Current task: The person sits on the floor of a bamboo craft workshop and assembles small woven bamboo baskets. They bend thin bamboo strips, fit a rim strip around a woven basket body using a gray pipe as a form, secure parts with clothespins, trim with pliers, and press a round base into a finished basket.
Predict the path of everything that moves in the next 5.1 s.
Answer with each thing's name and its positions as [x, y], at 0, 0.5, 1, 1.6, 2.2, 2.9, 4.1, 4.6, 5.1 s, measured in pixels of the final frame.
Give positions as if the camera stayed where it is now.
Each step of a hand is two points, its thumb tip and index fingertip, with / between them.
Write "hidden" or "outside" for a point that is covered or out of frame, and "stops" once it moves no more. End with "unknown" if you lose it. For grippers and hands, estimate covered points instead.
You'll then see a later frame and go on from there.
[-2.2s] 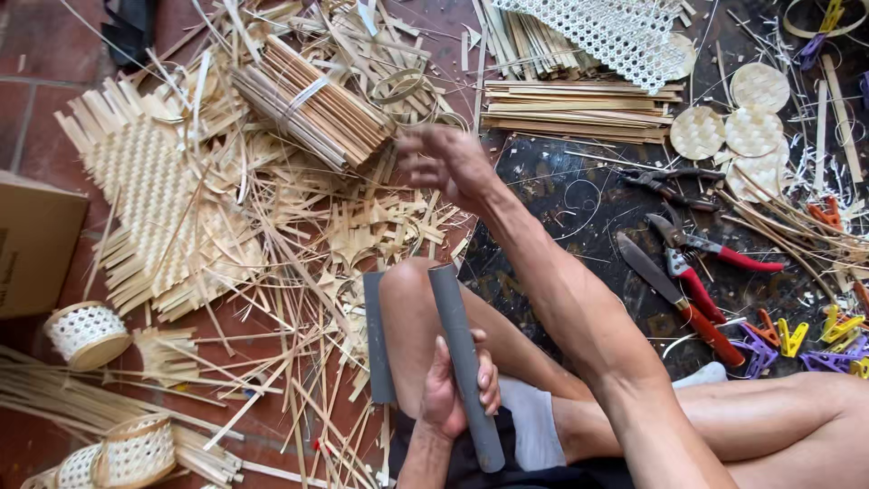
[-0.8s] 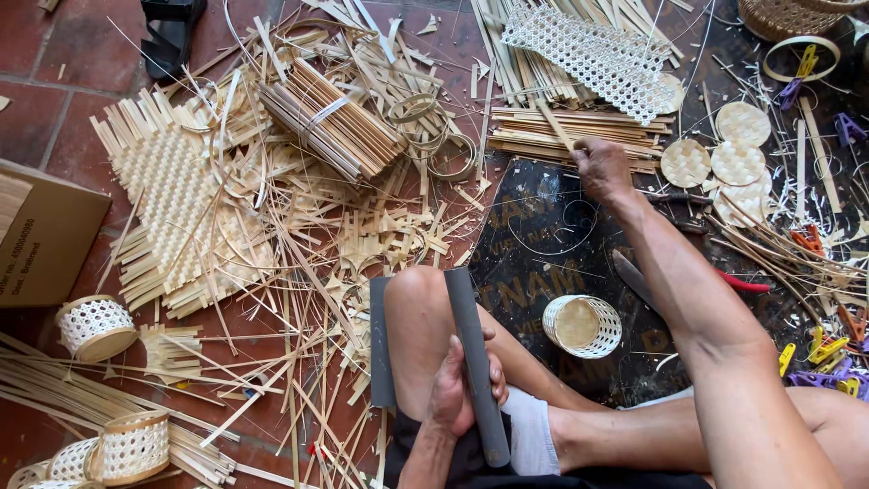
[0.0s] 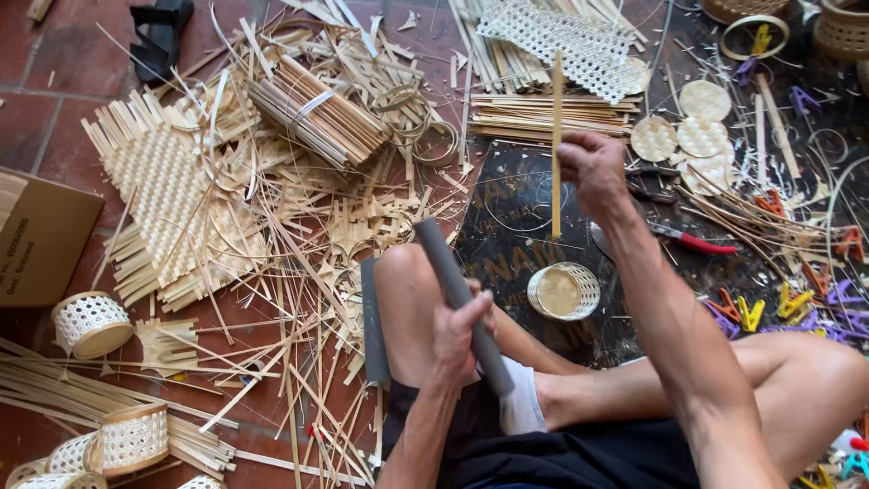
gray plastic pipe: [463, 307] [591, 317] [607, 356] [557, 321] [537, 333] [503, 167] [565, 306] [590, 330] [558, 328]
flat bamboo strip: [557, 144] [665, 261] [623, 350] [612, 275] [604, 275] [662, 258] [798, 306] [725, 374] [692, 376]
flat bamboo strip: hidden hidden [625, 308] [601, 293] [566, 309] [550, 114] hidden [600, 140] [600, 140]
left hand: [488, 293]/[480, 285] [635, 338]/[618, 319] [641, 387]/[633, 354] [586, 341]/[579, 313] [567, 345]/[558, 320] [508, 176]/[508, 157] [566, 285]/[572, 294] [579, 331]/[595, 334] [545, 326]/[571, 337]
right hand: [556, 146]/[552, 137] [664, 280]/[656, 264] [644, 369]/[641, 352] [615, 351]/[609, 349] [616, 339]/[607, 331] [649, 316]/[641, 310] [738, 332]/[718, 319] [644, 351]/[640, 335] [721, 384]/[685, 366]

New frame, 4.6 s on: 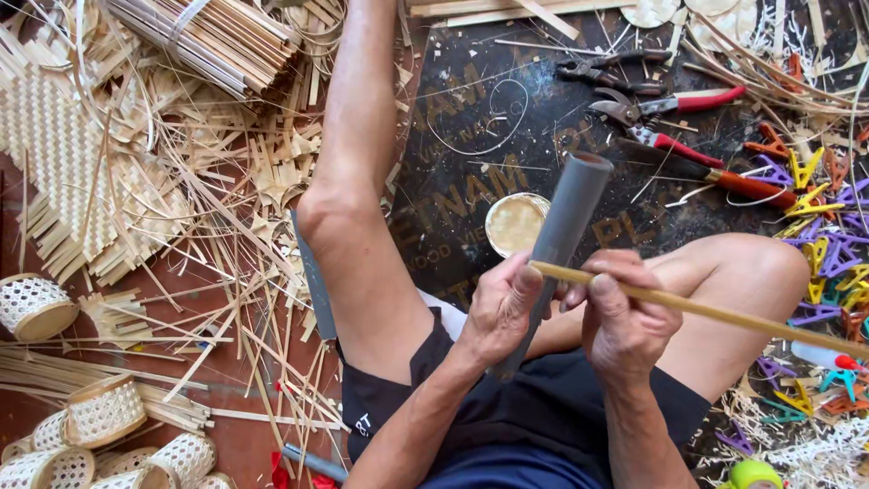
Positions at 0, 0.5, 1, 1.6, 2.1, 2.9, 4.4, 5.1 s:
gray plastic pipe: [547, 266] [503, 262] [504, 290] [513, 272] [560, 370] [530, 291] [295, 298] [288, 301]
flat bamboo strip: [699, 310] [660, 314] [574, 322] [544, 299] [541, 384] [545, 284] [610, 306] [532, 298]
left hand: [529, 272]/[557, 266] [494, 266]/[529, 272] [471, 310]/[537, 317] [520, 277]/[536, 248] [517, 362]/[577, 395] [541, 308]/[537, 253] [304, 300]/[304, 280] [455, 274]/[472, 261]
right hand: [607, 287]/[604, 268] [693, 323]/[654, 301] [702, 268]/[664, 271] [550, 339]/[544, 313] [590, 350]/[584, 345] [566, 307]/[561, 311] [657, 309]/[643, 295] [605, 276]/[585, 271]

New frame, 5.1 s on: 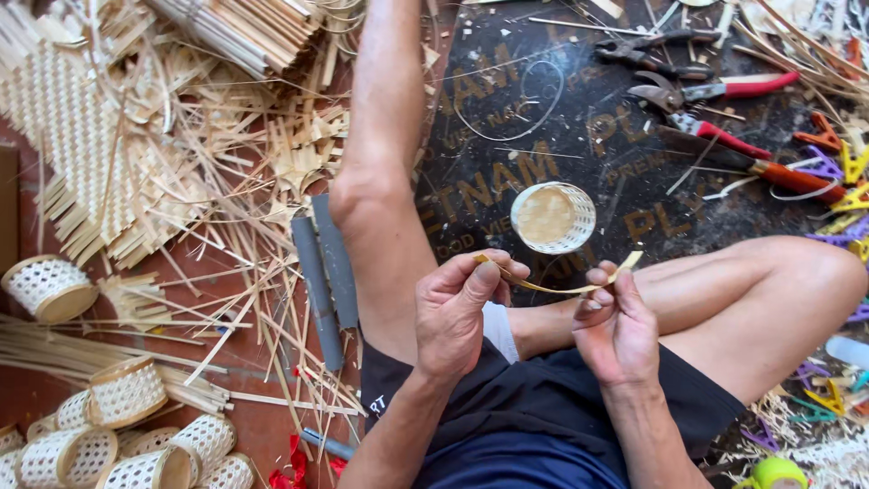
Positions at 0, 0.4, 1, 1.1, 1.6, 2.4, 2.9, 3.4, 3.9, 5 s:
flat bamboo strip: [561, 291] [519, 295] [519, 196] [527, 195] [555, 214] [538, 228] [412, 244] [560, 271] [560, 229] [667, 260]
small woven bamboo basket: [553, 217] [553, 217] [553, 217] [553, 217] [553, 217] [553, 217] [553, 217] [553, 217] [553, 217] [535, 246]
red-handled pruning shears: [695, 107] [695, 107] [694, 121] [691, 126] [682, 249] [673, 265] [708, 113] [712, 130] stops
left hand: [485, 267]/[502, 253] [389, 287]/[408, 273] [518, 208]/[522, 194] [524, 206]/[526, 193] [556, 221]/[553, 210] [539, 235]/[540, 230] [229, 279]/[245, 292] [338, 257]/[369, 258] [525, 311]/[522, 297] [558, 229]/[563, 222]
right hand: [634, 269]/[614, 263] [640, 246]/[620, 229] [700, 161]/[717, 98] [704, 162]/[720, 107] [662, 282]/[681, 209] [644, 266]/[654, 212] [673, 145]/[692, 110] [755, 277]/[731, 269] [590, 318]/[579, 294] [763, 365]/[741, 332]

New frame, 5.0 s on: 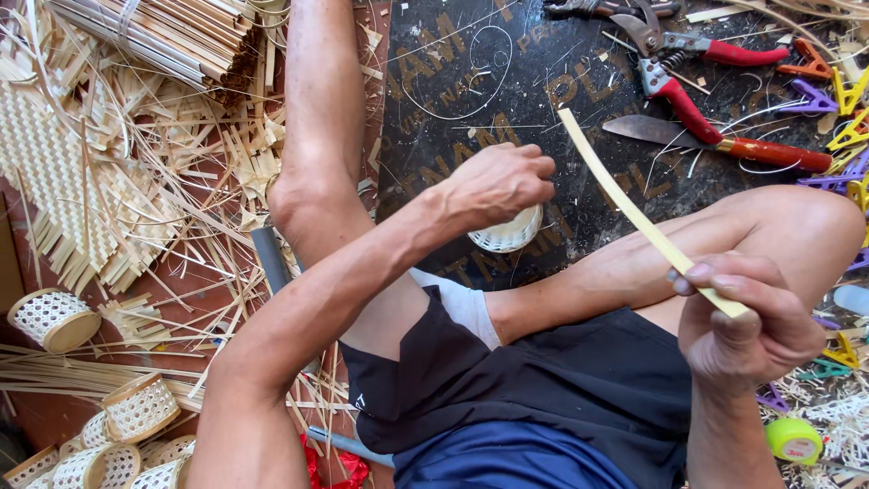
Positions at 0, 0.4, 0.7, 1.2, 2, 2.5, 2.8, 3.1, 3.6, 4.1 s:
flat bamboo strip: [638, 220] [646, 235] [652, 257] [565, 273] [521, 191] stops
left hand: [531, 199]/[536, 191] [478, 221]/[465, 200] [467, 219]/[469, 197] [432, 297]/[449, 289] [484, 273]/[492, 259] [487, 273]/[494, 260] [501, 264]/[503, 251] [504, 258]/[502, 252] [496, 270]/[497, 260] [497, 267]/[495, 262]
right hand: [746, 325]/[723, 290] [785, 315]/[762, 278] [821, 289]/[787, 272] [701, 259]/[658, 249] [534, 288]/[539, 274] [538, 289]/[538, 274] [535, 285]/[536, 272] [536, 285]/[536, 273] [532, 283]/[534, 270] [525, 263]/[527, 253]

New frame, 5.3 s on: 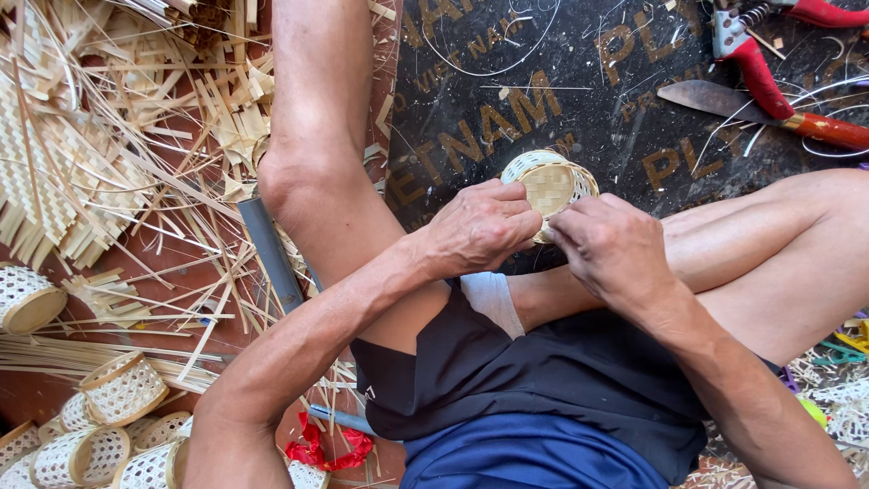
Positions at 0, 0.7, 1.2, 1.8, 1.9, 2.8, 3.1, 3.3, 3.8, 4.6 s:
flat bamboo strip: [554, 164] [563, 186] [561, 167] [515, 250] [495, 264] [493, 339] [489, 321] [475, 306] [461, 293] [473, 313]
small woven bamboo basket: [549, 192] [549, 191] [550, 185] [517, 322] [499, 332] [481, 341] [480, 335] [470, 333] [464, 321] [469, 338]
left hand: [532, 248]/[516, 234] [522, 265]/[512, 260] [532, 244]/[519, 238] [501, 366]/[511, 338] [485, 377]/[497, 349] [471, 435]/[471, 410] [484, 420]/[491, 379] [484, 409]/[489, 375] [481, 395]/[485, 375] [472, 415]/[479, 393]
right hand: [549, 233]/[559, 229] [550, 253]/[552, 228] [545, 235]/[545, 199] [571, 354]/[561, 321] [558, 355]/[543, 329] [542, 401]/[519, 385] [548, 400]/[519, 380] [518, 389]/[508, 366] [508, 297]/[489, 279] [488, 316]/[475, 274]

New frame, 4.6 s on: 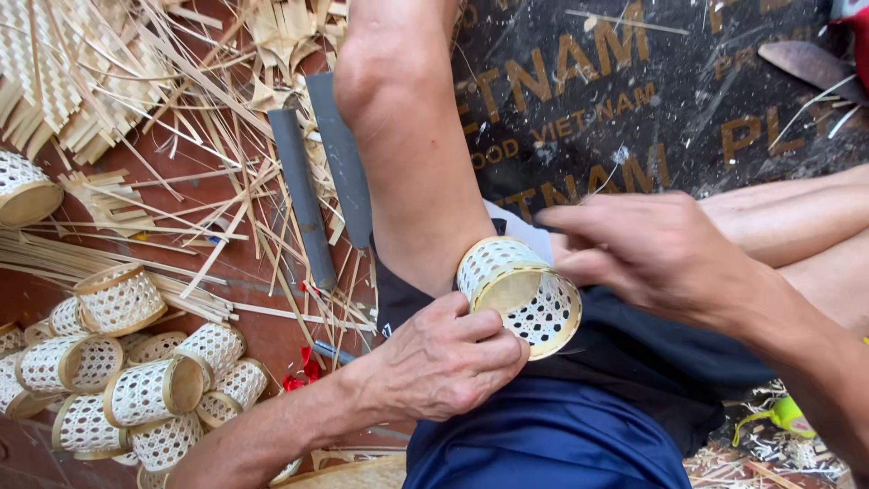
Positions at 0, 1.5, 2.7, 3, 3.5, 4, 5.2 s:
flat bamboo strip: [520, 270] [520, 289] [529, 245] [542, 203] [612, 109] [593, 119] [599, 137]
small woven bamboo basket: [519, 295] [520, 298] [526, 282] [536, 241] [606, 151] [600, 161] [593, 177]
left hand: [505, 374]/[517, 353] [492, 367]/[499, 346] [477, 331]/[499, 311] [525, 320]/[537, 302] [583, 137]/[576, 101] [581, 149]/[571, 114] [594, 141]/[581, 139]
right hand: [548, 273]/[540, 226] [568, 366]/[555, 338] [574, 344]/[567, 323] [581, 303]/[598, 254] [647, 130]/[650, 114] [607, 131]/[638, 136] [608, 142]/[619, 135]

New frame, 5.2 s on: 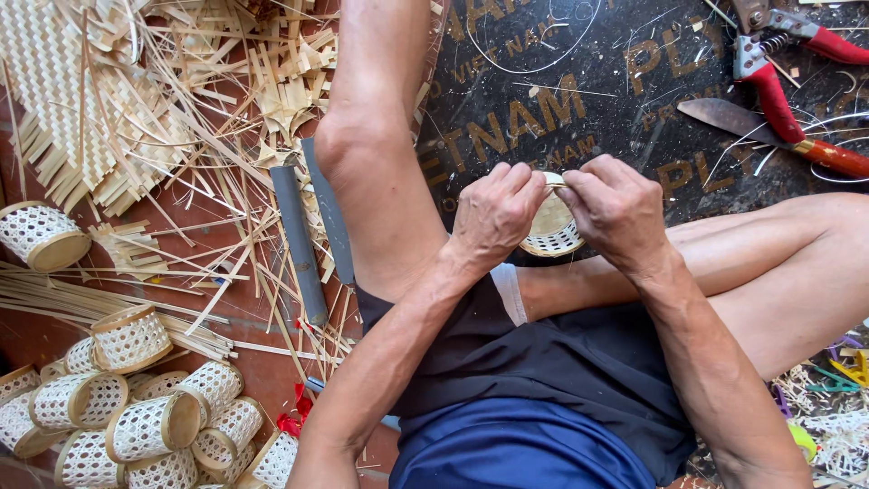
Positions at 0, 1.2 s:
left hand: [548, 187]/[536, 185] [519, 233]/[512, 195]
right hand: [562, 188]/[570, 181] [590, 228]/[592, 219]

